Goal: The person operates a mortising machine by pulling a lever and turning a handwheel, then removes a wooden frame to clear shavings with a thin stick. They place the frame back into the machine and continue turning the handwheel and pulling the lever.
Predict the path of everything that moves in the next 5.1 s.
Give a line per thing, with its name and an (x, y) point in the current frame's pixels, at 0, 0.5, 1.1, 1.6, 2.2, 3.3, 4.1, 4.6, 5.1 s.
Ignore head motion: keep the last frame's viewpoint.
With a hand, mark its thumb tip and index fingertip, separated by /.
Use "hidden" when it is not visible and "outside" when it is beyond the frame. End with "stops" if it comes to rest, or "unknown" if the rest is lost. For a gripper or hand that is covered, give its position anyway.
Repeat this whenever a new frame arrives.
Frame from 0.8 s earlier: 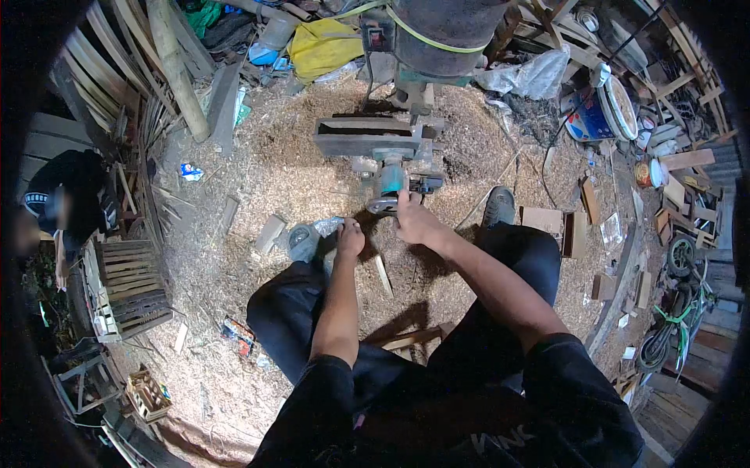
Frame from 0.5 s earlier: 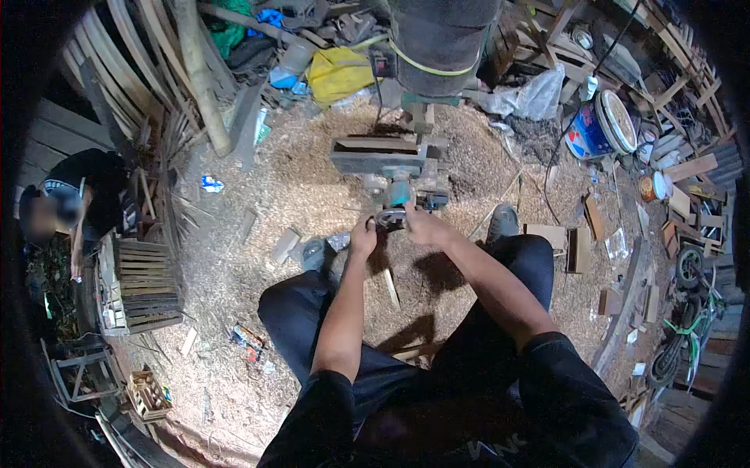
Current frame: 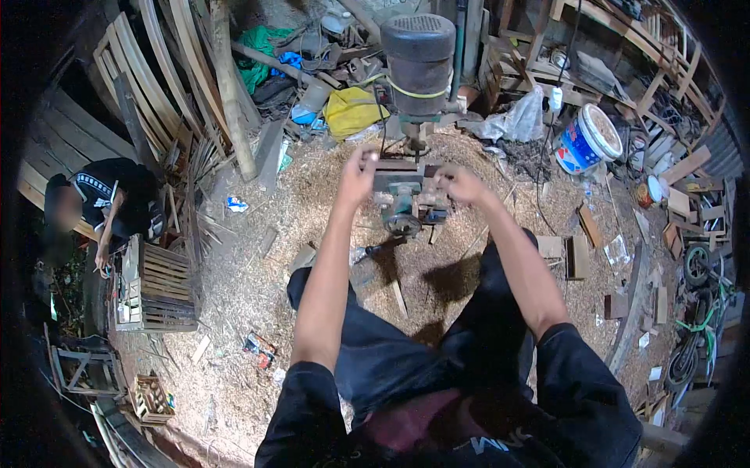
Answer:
short crank handle with black knob: (383, 246) (383, 246) (383, 246) (383, 246) (380, 243) (380, 247) (392, 233) stops
grey mortiser motor head: (418, 61) (418, 61) (418, 61) (418, 61) (418, 61) (418, 61) (418, 61) (418, 61) (427, 46)
left hand: (376, 157)/(374, 150) (384, 131)/(378, 120) (382, 100)/(372, 85) (378, 107)/(368, 89) (374, 245)/(371, 241) (374, 250)/(371, 250) (383, 103)/(372, 84) (385, 74)/(377, 63) (436, 56)/(425, 29)
right hand: (437, 182)/(437, 177) (463, 149)/(460, 150) (473, 44)/(471, 46) (463, 50)/(459, 53) (409, 214)/(414, 211) (408, 216)/(414, 213) (463, 85)/(463, 89) outside outside

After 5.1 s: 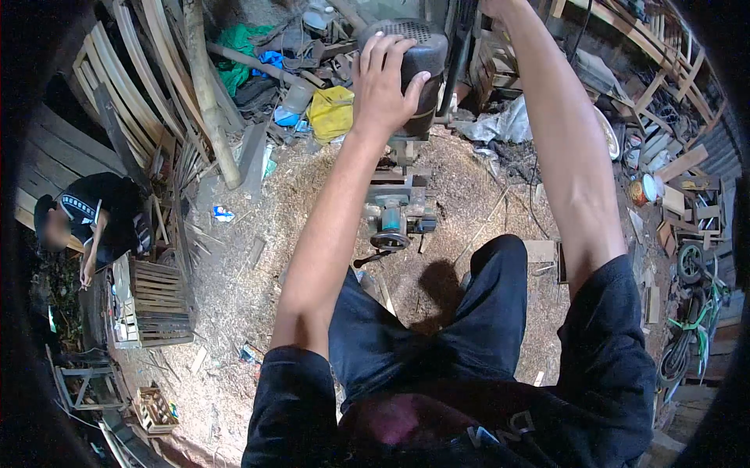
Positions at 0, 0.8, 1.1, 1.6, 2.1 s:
long feed lever with dark grip: (462, 44) (468, 87) (466, 95) (469, 119) (488, 119)
grey mortiser motor head: (412, 68) (425, 91) (428, 92) (430, 90) (426, 80)
left hand: (425, 75)/(411, 43) (427, 88)/(416, 53) stops
right hand: outside (470, 12)/(469, 42) (477, 31)/(472, 58) (476, 88)/(474, 115) (463, 59)/(471, 113)

